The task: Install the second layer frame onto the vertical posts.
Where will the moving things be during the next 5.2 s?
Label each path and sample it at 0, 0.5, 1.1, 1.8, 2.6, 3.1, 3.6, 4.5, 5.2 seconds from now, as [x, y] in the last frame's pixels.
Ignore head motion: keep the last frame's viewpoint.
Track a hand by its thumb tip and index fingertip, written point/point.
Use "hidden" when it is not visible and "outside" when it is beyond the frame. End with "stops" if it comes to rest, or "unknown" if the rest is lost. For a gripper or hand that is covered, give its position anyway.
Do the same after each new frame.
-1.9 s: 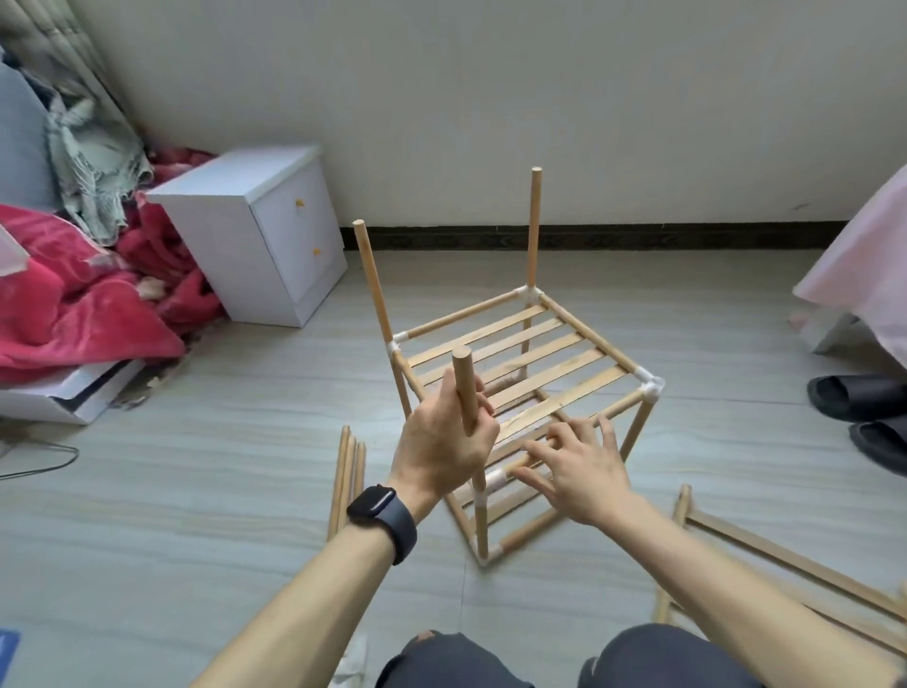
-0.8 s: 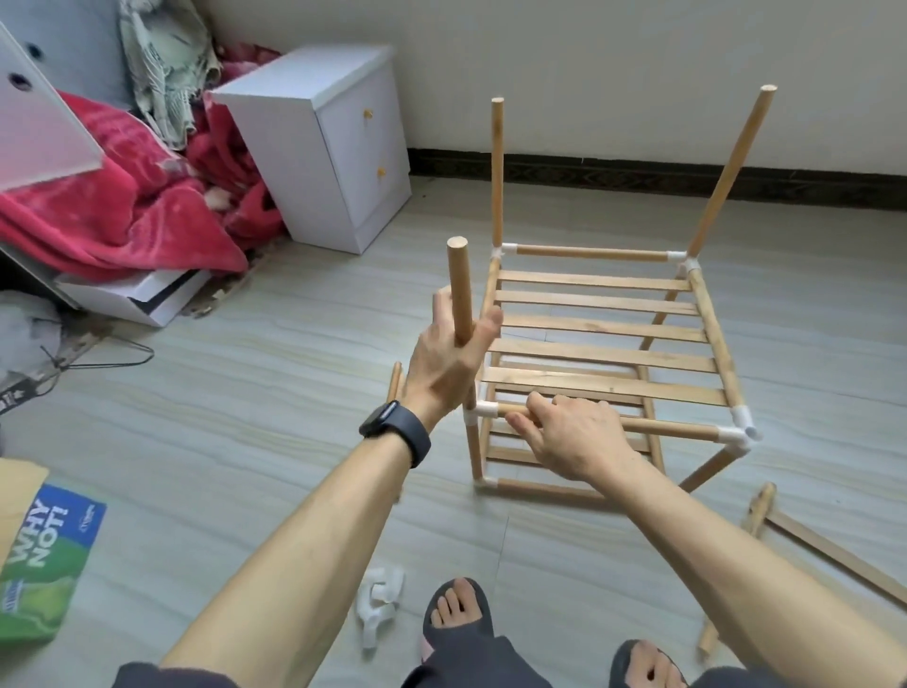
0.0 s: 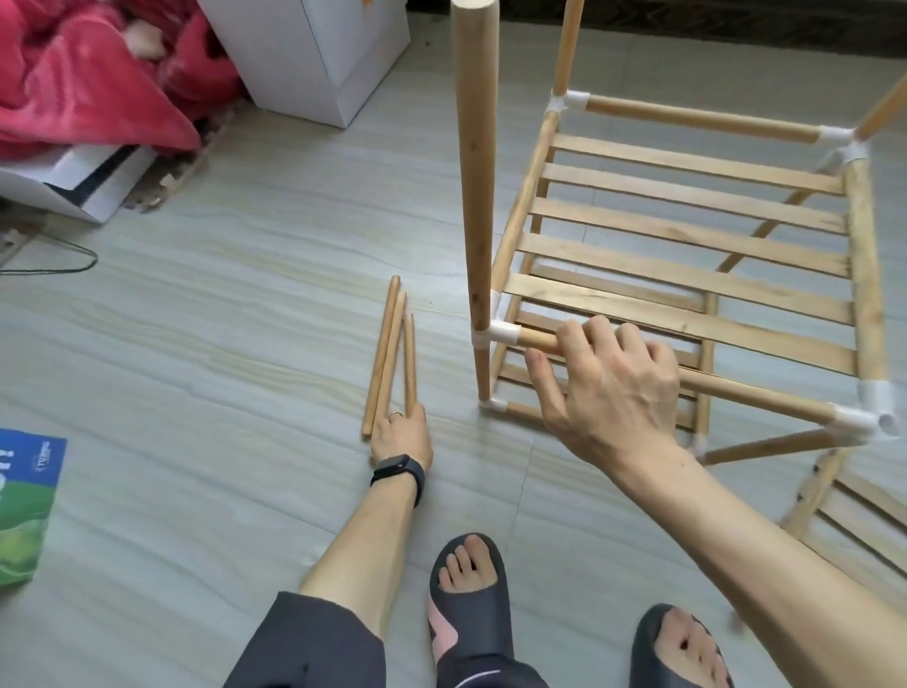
wooden slatted rack frame: [687, 248] [707, 249] [707, 249] [707, 249] [707, 249] [707, 249] [707, 249] [747, 232] [748, 286]
wooden dowel post: [410, 369] [389, 535] outside outside outside outside outside outside hidden
left hand: [412, 433]/[417, 417] [420, 373]/[432, 408] [760, 284]/[720, 290] [734, 340]/[698, 280] [730, 346]/[698, 284] [711, 348]/[685, 294] [617, 335]/[651, 249] outside/[545, 63] [515, 82]/[582, 205]
right hand: [543, 346]/[576, 347] [534, 416]/[553, 317] [870, 395]/[891, 368] outside outside outside outside outside outside

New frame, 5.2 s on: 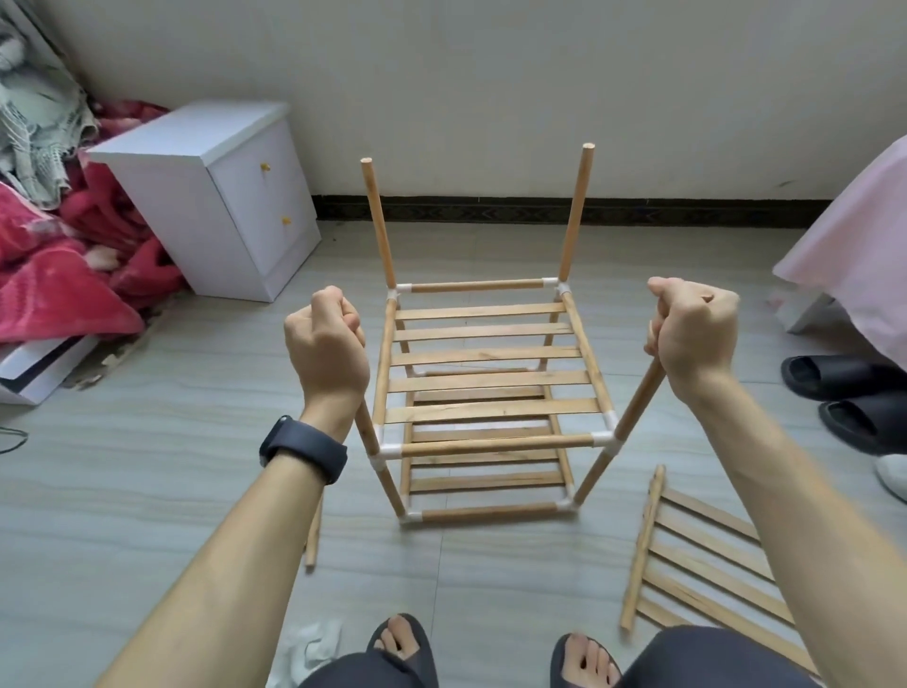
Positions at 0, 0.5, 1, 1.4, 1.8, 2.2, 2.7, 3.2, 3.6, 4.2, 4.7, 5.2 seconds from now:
wooden dowel post: [649, 386] [649, 387] [655, 368] stops
white plastic corner connector: hidden hidden hidden hidden hidden [268, 543] [238, 306] [289, 240] [287, 247] [299, 273] [303, 281] [307, 285]
left hand: [333, 297]/[360, 337] [338, 276]/[362, 328] [370, 393]/[361, 392] [289, 605]/[270, 580] [295, 637]/[292, 628] [280, 546]/[278, 550] [276, 321]/[241, 274] [269, 277]/[253, 232] [269, 231]/[286, 220] [279, 255]/[314, 238] [306, 248]/[324, 233] [314, 261]/[331, 257]
right hand: [653, 283]/[661, 327] [654, 281]/[659, 328] [632, 374]/[661, 376] [407, 482]/[424, 427] [388, 474]/[384, 425] [391, 480]/[383, 421] [321, 289]/[327, 288] [344, 258]/[339, 245] [306, 291]/[307, 262] [340, 263]/[341, 250] [328, 280]/[340, 290] [340, 287]/[351, 297]

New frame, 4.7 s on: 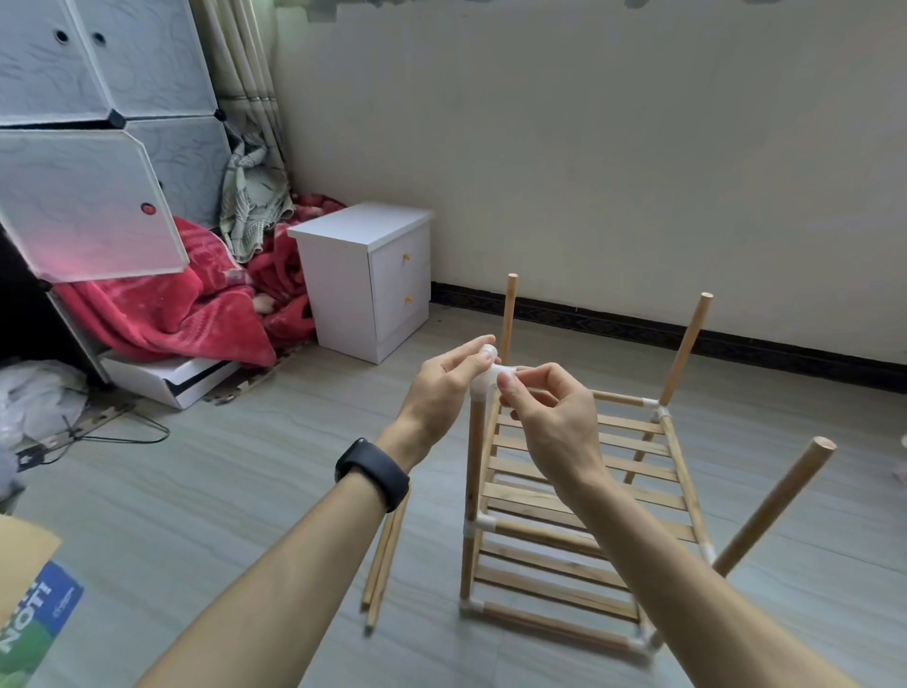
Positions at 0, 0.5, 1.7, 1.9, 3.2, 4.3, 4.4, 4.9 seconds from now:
white plastic corner connector: hidden hidden hidden hidden hidden [640, 508] [677, 491] [862, 436]
left hand: [487, 345]/[494, 334] [488, 355]/[496, 353] [487, 411]/[481, 397] [477, 426]/[472, 408] outside/[420, 653] [635, 461]/[620, 509] [670, 441]/[653, 489] [686, 518]/[660, 471]
right hand: [501, 373]/[505, 381] [507, 379]/[510, 388] [506, 387]/[513, 396] [508, 394]/[524, 382] [497, 576]/[495, 506] [649, 535]/[664, 480] [673, 526]/[702, 463] [840, 447]/[880, 399]

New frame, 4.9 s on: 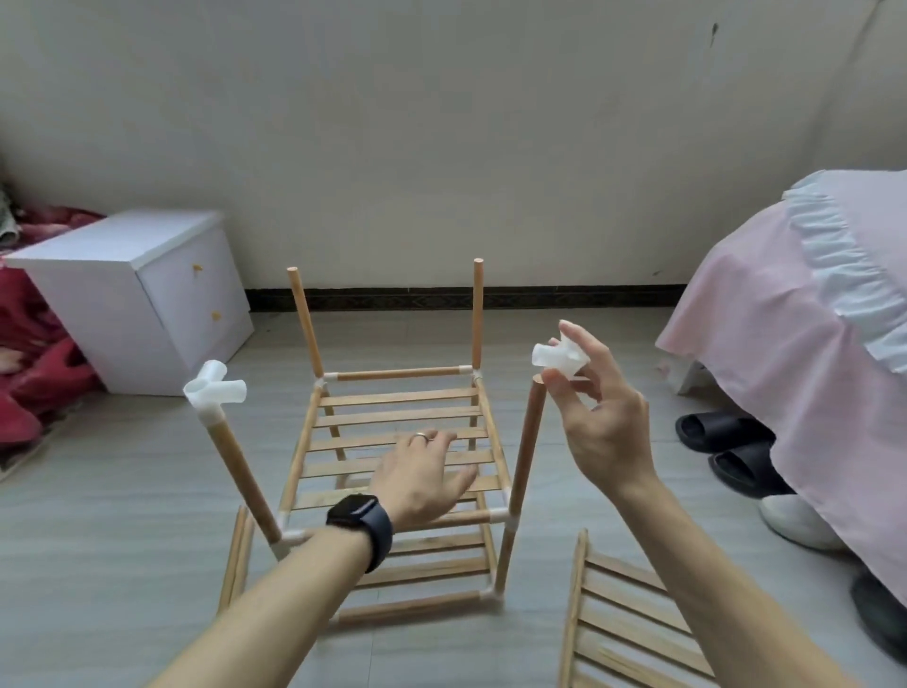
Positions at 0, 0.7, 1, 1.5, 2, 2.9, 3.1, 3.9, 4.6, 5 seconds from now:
wooden slatted rack frame: [400, 447] [400, 447] [400, 447] [400, 447] [400, 447] [429, 422] [431, 423] [413, 427] [404, 434] [406, 436]
wooden dowel post: [527, 447] [527, 447] [527, 447] [527, 447] [527, 447] [422, 480] [369, 492] hidden hidden [286, 504]
white plastic corner connector: [561, 356] [532, 365] [529, 361] [529, 361] [534, 374] [420, 381] [361, 386] [302, 379] [283, 394] [284, 384]
left hand: [477, 465]/[456, 428] [471, 524]/[462, 464] [471, 522]/[461, 464] [471, 524]/[461, 466] [453, 526]/[466, 467] [450, 369]/[444, 358] [383, 369]/[379, 367] [275, 360]/[300, 373] [256, 379]/[279, 388] [256, 366]/[283, 361]
right hand: [549, 370]/[566, 322] [526, 384]/[545, 352] [526, 377]/[542, 375] [517, 370]/[521, 354] [528, 382]/[523, 365] [436, 517]/[434, 497] [385, 527]/[399, 514] [345, 522]/[364, 516] [336, 520]/[354, 515] [339, 519]/[355, 514]

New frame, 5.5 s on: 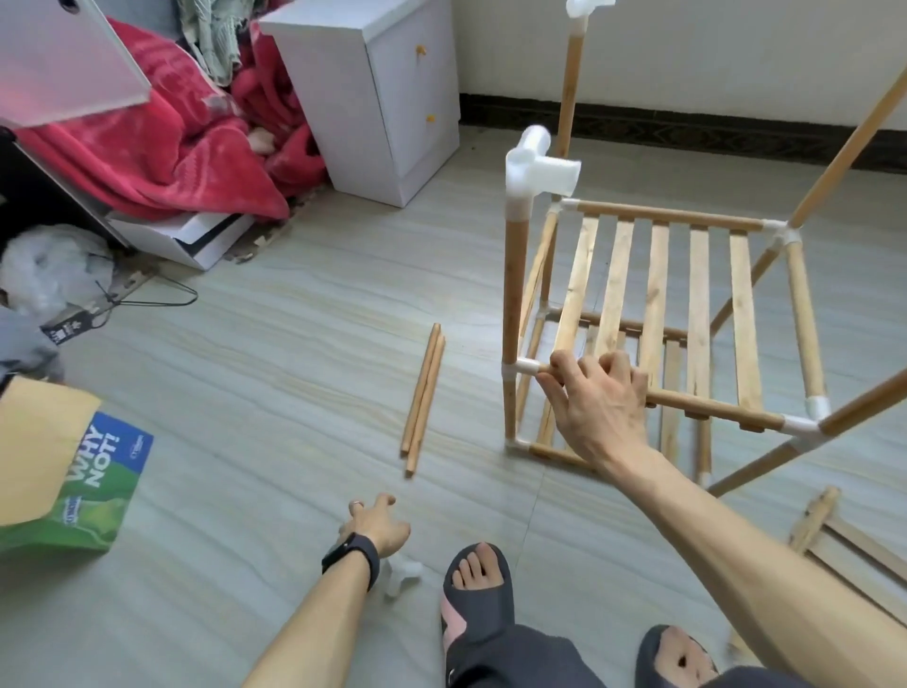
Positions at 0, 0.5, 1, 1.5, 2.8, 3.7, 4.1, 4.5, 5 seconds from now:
wooden slatted rack frame: [666, 305] [661, 310] [664, 305] [664, 305] [664, 305] [664, 305] [664, 292] [743, 302] [672, 297]
wooden dowel post: [513, 291] [513, 291] [513, 291] [513, 291] [513, 291] [513, 291] [513, 291] [546, 186] [516, 139]
white plastic corner connector: hidden hidden [575, 440] outside outside outside outside outside [680, 152]
left hand: [397, 523]/[387, 501] [396, 500]/[402, 490] [563, 376]/[567, 370] [811, 364]/[777, 343] [741, 440]/[727, 345] [631, 385]/[716, 340] [620, 375]/[715, 335] [669, 451]/[691, 388] [575, 363]/[565, 366]
right hand: [545, 373]/[560, 372] [544, 377]/[559, 372] [592, 439]/[592, 400] [809, 390]/[842, 340] outside outside outside [767, 324]/outside [666, 414]/[674, 370]

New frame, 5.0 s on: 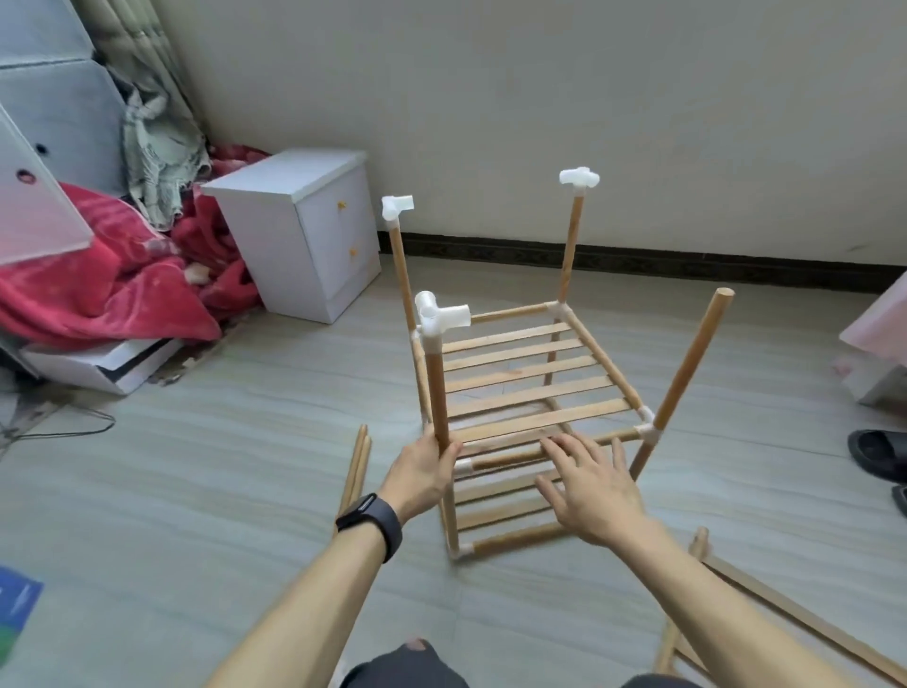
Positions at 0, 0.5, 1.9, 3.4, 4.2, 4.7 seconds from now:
wooden dowel post: [402, 277] [443, 265] stops
white plastic corner connector: [337, 685] [337, 685] [520, 432] [712, 337] [699, 339] [730, 334]
left hand: [459, 438]/[455, 442] [422, 442]/[416, 434] [545, 413]/[529, 388] [600, 491]/[584, 418] [601, 491]/[583, 420] [467, 510]/[474, 479]
right hand: [537, 472]/[542, 436] [496, 454]/[526, 478] [543, 429]/[533, 417] [717, 356]/[741, 315] [715, 362]/[734, 337] [555, 505]/[559, 481]

